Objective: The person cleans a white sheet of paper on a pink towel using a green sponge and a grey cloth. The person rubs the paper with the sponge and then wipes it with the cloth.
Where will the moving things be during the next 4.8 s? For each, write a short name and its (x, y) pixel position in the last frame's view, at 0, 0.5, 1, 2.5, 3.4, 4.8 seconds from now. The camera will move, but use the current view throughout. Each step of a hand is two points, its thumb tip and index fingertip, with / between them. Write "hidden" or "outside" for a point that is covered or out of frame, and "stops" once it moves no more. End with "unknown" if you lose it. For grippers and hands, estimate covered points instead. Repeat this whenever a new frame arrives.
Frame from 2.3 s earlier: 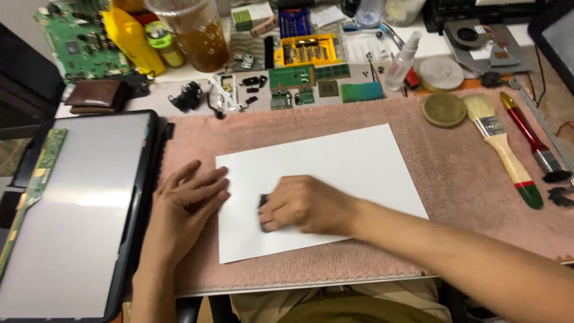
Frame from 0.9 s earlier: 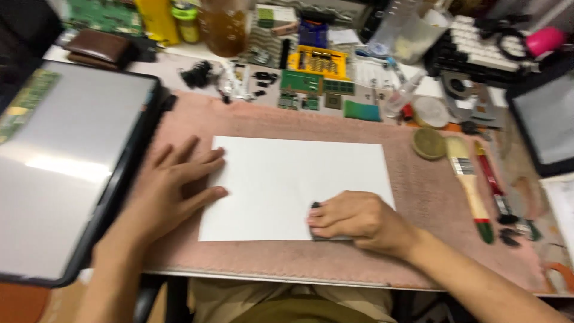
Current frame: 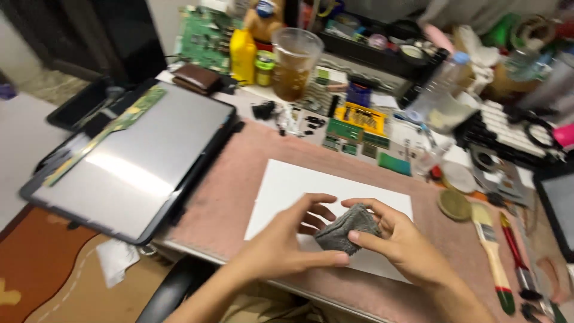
folded grey cloth: (347, 230) (328, 218) (329, 201) (423, 217) (278, 173) (275, 192)
left hand: (342, 257)/(337, 202) (329, 224)/(325, 213) (321, 213)/(326, 216) (286, 206)/(282, 197) (278, 209)/(261, 137) (266, 226)/(268, 157)
right hand: (350, 234)/(342, 206) (329, 205)/(324, 216) (325, 198)/(312, 190) (444, 219)/(409, 212) (279, 200)/(263, 189) (296, 193)/(267, 192)

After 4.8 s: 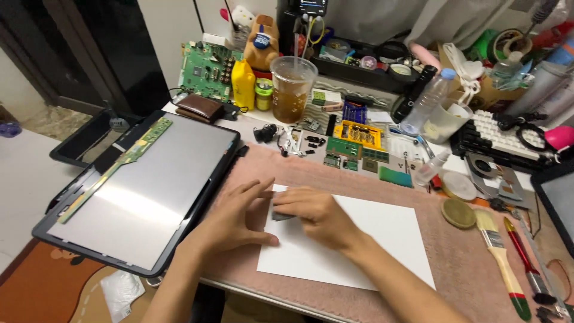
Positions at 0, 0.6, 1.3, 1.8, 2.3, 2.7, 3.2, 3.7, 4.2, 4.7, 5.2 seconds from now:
folded grey cloth: (283, 212) (353, 233) (396, 232) (274, 241) (416, 264) (419, 256) (274, 266) (391, 278) (463, 274) (379, 220) (354, 182)
left hand: (276, 247)/(273, 178) (275, 246)/(272, 181) (271, 212)/(279, 202) (274, 212)/(279, 204) (276, 220)/(277, 205) (278, 226)/(280, 203) (279, 228)/(282, 200) (279, 233)/(282, 208) (282, 225)/(279, 220) (270, 219)/(273, 211) (269, 239)/(264, 243)
right hand: (303, 211)/(275, 212) (359, 239)/(342, 233) (411, 243)/(384, 234) (274, 249)/(267, 243) (411, 271)/(406, 269) (434, 261)/(410, 260) (267, 268)/(259, 261) (398, 289)/(384, 282) (474, 281)/(443, 265) (374, 227)/(374, 221) (344, 184)/(345, 173)

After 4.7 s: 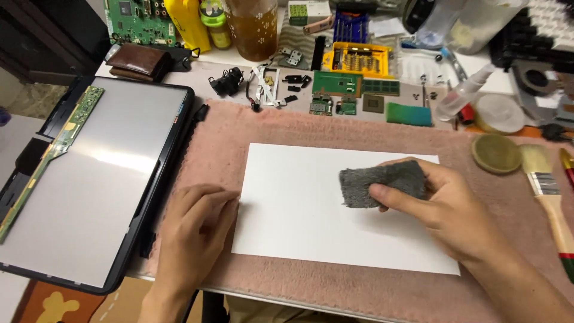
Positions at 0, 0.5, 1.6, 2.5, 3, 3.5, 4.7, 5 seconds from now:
folded grey cloth: (381, 184) (343, 137) (247, 260) (255, 217) (274, 155) (282, 263) (312, 177) (330, 262)
left hand: (234, 204)/(236, 193) (232, 234)/(227, 238) (266, 279)/(242, 276) (267, 282)/(244, 250) (268, 279)/(256, 245) (276, 281)/(260, 245) (289, 239)/(273, 239) (291, 248)/(290, 211)
right hand: (374, 194)/(374, 185) (329, 141)/(328, 127) (267, 268)/(229, 250) (274, 235)/(244, 203) (291, 180)/(268, 148) (307, 285)/(269, 250) (324, 195)/(305, 164) (353, 295)/(315, 246)

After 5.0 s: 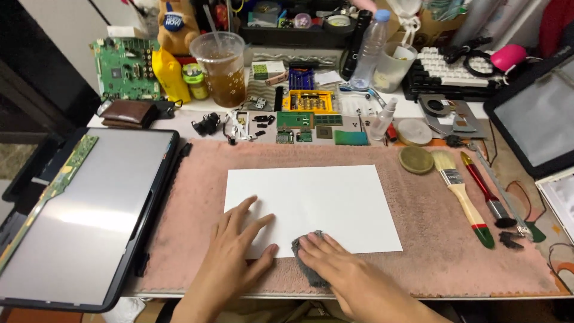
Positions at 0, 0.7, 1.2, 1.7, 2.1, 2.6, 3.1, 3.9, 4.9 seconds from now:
folded grey cloth: (310, 258) (330, 257) (323, 182) (343, 209) (357, 234) (358, 173) (415, 254) (253, 159) (185, 176)
left hand: (276, 249)/(273, 218) (291, 230)/(282, 207) (293, 230)/(284, 205) (304, 234)/(283, 205) (305, 236)/(283, 205) (304, 236)/(283, 204) (302, 232)/(282, 205) (245, 221)/(239, 211) (243, 218)/(235, 207)
right hand: (333, 285)/(297, 245) (350, 275)/(315, 242) (334, 200)/(316, 173) (357, 227)/(335, 196) (375, 256)/(348, 220) (372, 191)/(354, 165) (428, 262)/(404, 239) (257, 166)/(258, 150) (276, 162)/(270, 155)

